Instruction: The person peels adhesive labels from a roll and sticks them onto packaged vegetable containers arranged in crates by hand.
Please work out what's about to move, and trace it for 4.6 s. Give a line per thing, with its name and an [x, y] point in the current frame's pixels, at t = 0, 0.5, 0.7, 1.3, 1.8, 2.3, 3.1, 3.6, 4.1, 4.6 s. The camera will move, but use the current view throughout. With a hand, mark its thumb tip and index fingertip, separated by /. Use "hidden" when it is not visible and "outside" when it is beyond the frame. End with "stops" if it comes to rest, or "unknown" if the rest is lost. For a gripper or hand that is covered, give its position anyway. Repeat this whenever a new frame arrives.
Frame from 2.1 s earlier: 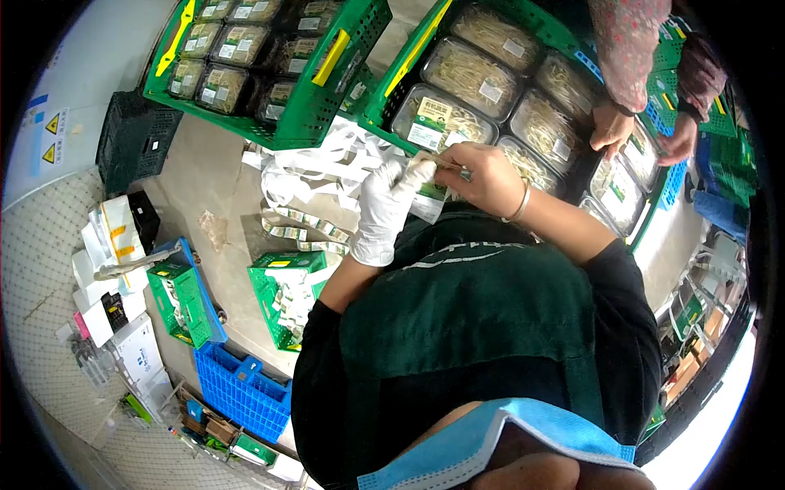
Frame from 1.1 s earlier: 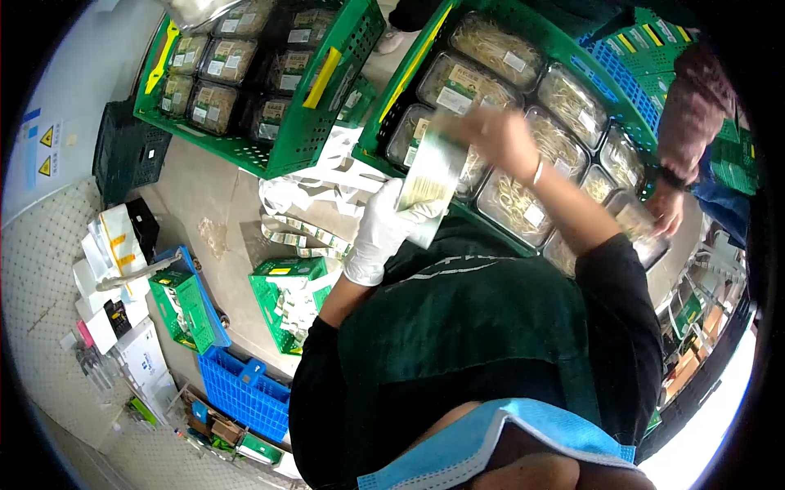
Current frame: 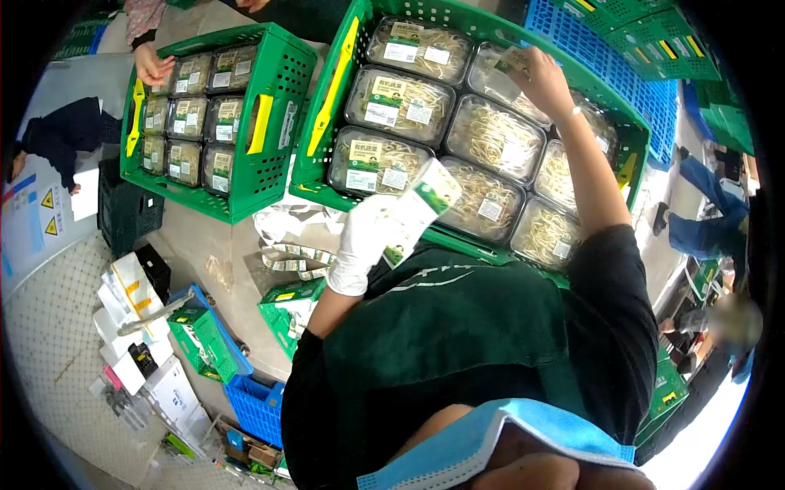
strip of green and white adhesive labels: [420, 211] [431, 222] [438, 236] [389, 242] [400, 240] [428, 238] [466, 273] [498, 275] [485, 249] [514, 263]
left hand: [400, 220]/[400, 207] [411, 229]/[412, 205] [434, 231]/[433, 218] [386, 251]/[385, 231] [399, 242]/[400, 200] [418, 256]/[412, 248] [465, 265]/[455, 260] [491, 268]/[489, 254] [483, 258]/[491, 226] [502, 275]/[501, 264]
right hand: [511, 71]/[524, 54] [458, 222]/[459, 196] [455, 231]/[460, 218] [477, 146]/[480, 114] [518, 104]/[540, 88] [497, 164]/[503, 153] [490, 256]/[496, 248] [529, 258]/[530, 249] [549, 227]/[560, 205] [595, 198]/[601, 188]

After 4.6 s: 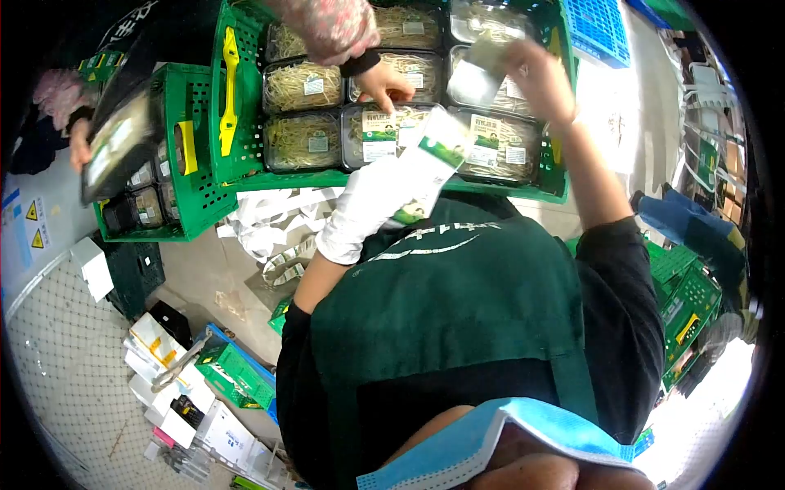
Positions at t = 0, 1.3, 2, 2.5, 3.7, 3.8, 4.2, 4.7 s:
strip of green and white adhesive labels: [427, 169] [366, 163] [266, 211] [249, 227] [249, 193] [255, 190] [266, 194] [249, 193]
left hand: [416, 186]/[414, 176] [349, 185]/[350, 175] [264, 229]/[266, 236] [243, 244]/[240, 232] [242, 194]/[243, 194] [255, 190]/[257, 194] [264, 225]/[261, 226] [249, 197]/[244, 176]
right hand: [499, 66]/[500, 54] [486, 21]/outside [261, 154]/[268, 145] [240, 175]/[246, 158] [257, 185]/[251, 179] [257, 183]/[251, 179] [292, 39]/[296, 21] [286, 96]/[285, 71]

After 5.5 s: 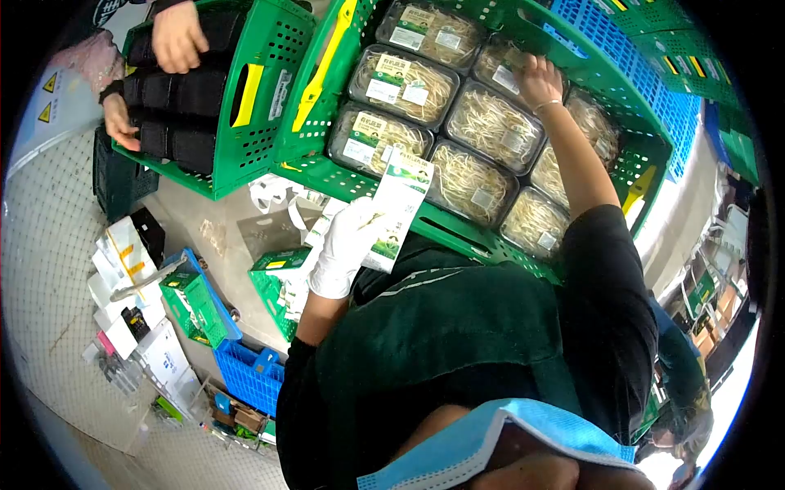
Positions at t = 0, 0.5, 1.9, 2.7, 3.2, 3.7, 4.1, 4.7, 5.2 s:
strip of green and white adhesive labels: [396, 208] [434, 221] [365, 229] [446, 253] [362, 241] [429, 256] [435, 231] [443, 253] [384, 222]
left hand: [390, 219]/[391, 214] [429, 226]/[431, 210] [341, 247]/[342, 234] [434, 263]/[433, 251] [347, 248]/[345, 230] [426, 250]/[433, 224] [419, 241]/[418, 231] [447, 249]/[448, 235] [368, 240]/[371, 231]
right hand: [515, 70]/[528, 53] [442, 231]/[443, 218] [453, 180]/[458, 162] [553, 209]/[556, 200] [500, 206]/[494, 190] [440, 260]/[450, 238] [575, 172]/[581, 157] [459, 254]/[461, 238] [588, 122]/[599, 103]

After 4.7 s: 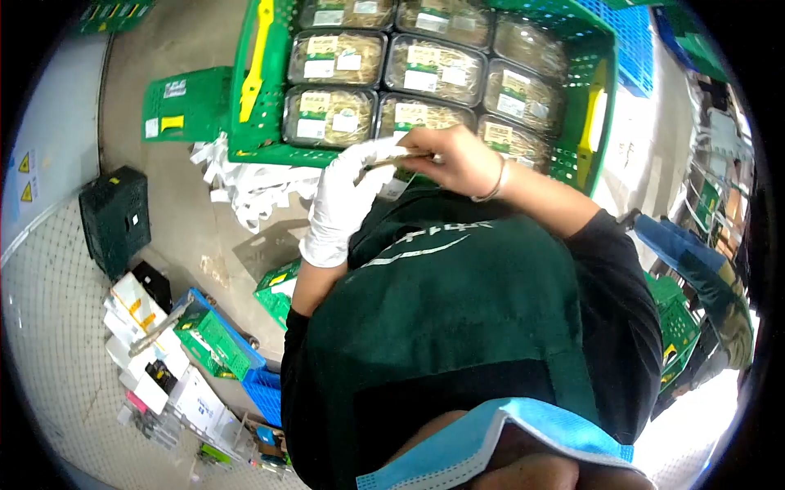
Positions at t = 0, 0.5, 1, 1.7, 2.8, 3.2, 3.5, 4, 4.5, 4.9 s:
strip of green and white adhesive labels: [392, 171] [335, 169] [191, 227] hidden [82, 254] [91, 236] [88, 235] [92, 225] [89, 208] [87, 204]
left hand: [394, 166]/[392, 152] [323, 190]/[325, 181] [215, 249]/[211, 236] [117, 386]/[110, 383] [85, 268]/[85, 262] [89, 237]/[87, 227] [87, 240]/[78, 224] [92, 229]/[92, 224] [88, 204]/[92, 207] [86, 210]/[88, 209]
right hand: [408, 167]/[406, 152] [525, 41]/[530, 20] [435, 122]/[422, 103] [186, 201]/[174, 191] [84, 222]/[73, 204] [93, 238]/[90, 231] [92, 236]/[91, 231] [88, 158]/[88, 147] [87, 207]/[86, 199] [93, 114]/[93, 101]

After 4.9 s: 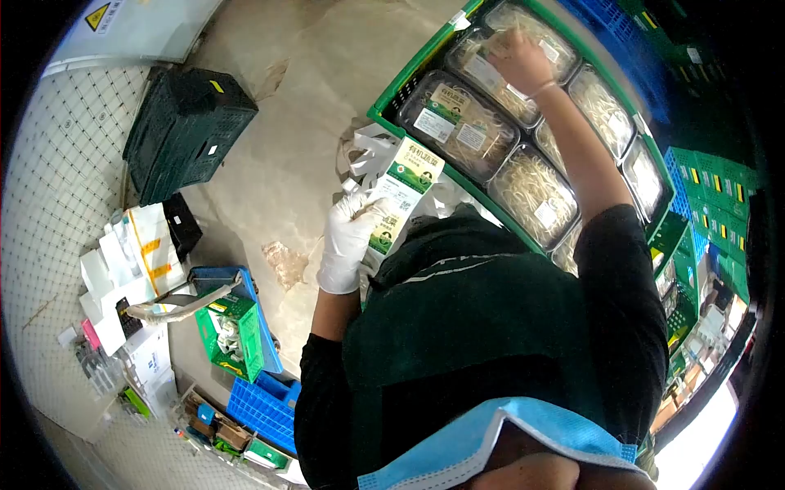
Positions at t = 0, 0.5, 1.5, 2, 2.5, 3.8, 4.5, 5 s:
strip of green and white adhesive labels: [400, 194] [444, 196] [496, 205] [505, 191] [530, 224] [422, 230] [514, 280] [555, 288]
left hand: [389, 204]/[390, 200] [439, 201]/[438, 196] [502, 191]/[501, 177] [499, 206]/[499, 196] [526, 218]/[529, 212] [410, 234]/[411, 228] [500, 278]/[494, 272] [545, 291]/[550, 281]
right hand: [488, 54]/[502, 37] [459, 203]/[459, 192] [514, 201]/[518, 188] [601, 103]/[622, 89] [536, 226]/[539, 213] [527, 191]/[544, 179] [578, 264]/[582, 261] [597, 284]/[615, 257]

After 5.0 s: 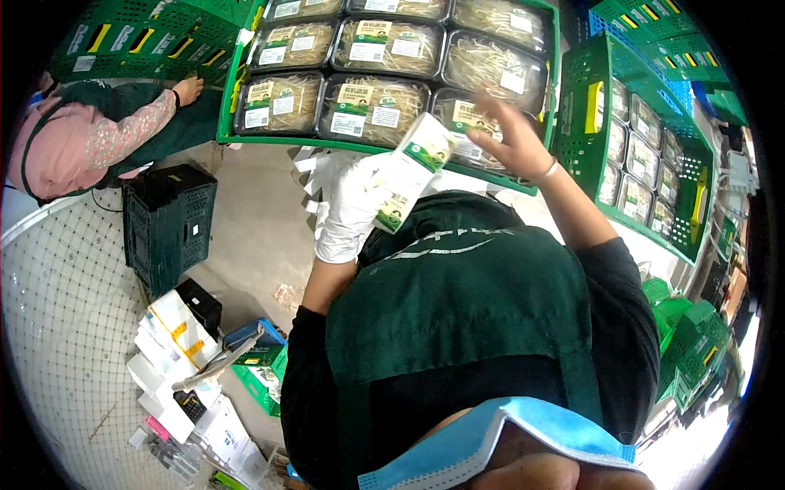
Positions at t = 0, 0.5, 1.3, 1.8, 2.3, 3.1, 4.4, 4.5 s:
strip of green and white adhesive labels: [411, 171] [453, 142] [442, 139] [396, 150] [354, 153] [305, 96] [699, 177] [695, 154]
black lidded tray of bean sprouts: [278, 104] [278, 104] [278, 104] [278, 104] [278, 104] [271, 106] [687, 155] [692, 147]
black lidded tray of bean sprouts: [478, 129] [478, 129] [478, 129] [478, 129] [479, 133] [486, 135] [679, 226] [670, 225]
left hand: [397, 181]/[398, 168] [439, 176]/[435, 167] [448, 153]/[432, 145] [393, 166]/[395, 163] [356, 153]/[359, 143] [309, 72]/[307, 58] [708, 155]/[708, 147] [708, 141]/[705, 131]
right hand: [470, 137]/[475, 96] [501, 65]/[503, 60] [472, 106]/[469, 97] [488, 18]/outside [514, 117]/[528, 97] [514, 93]/[542, 108] [705, 210]/[703, 215] [696, 207]/[696, 212]

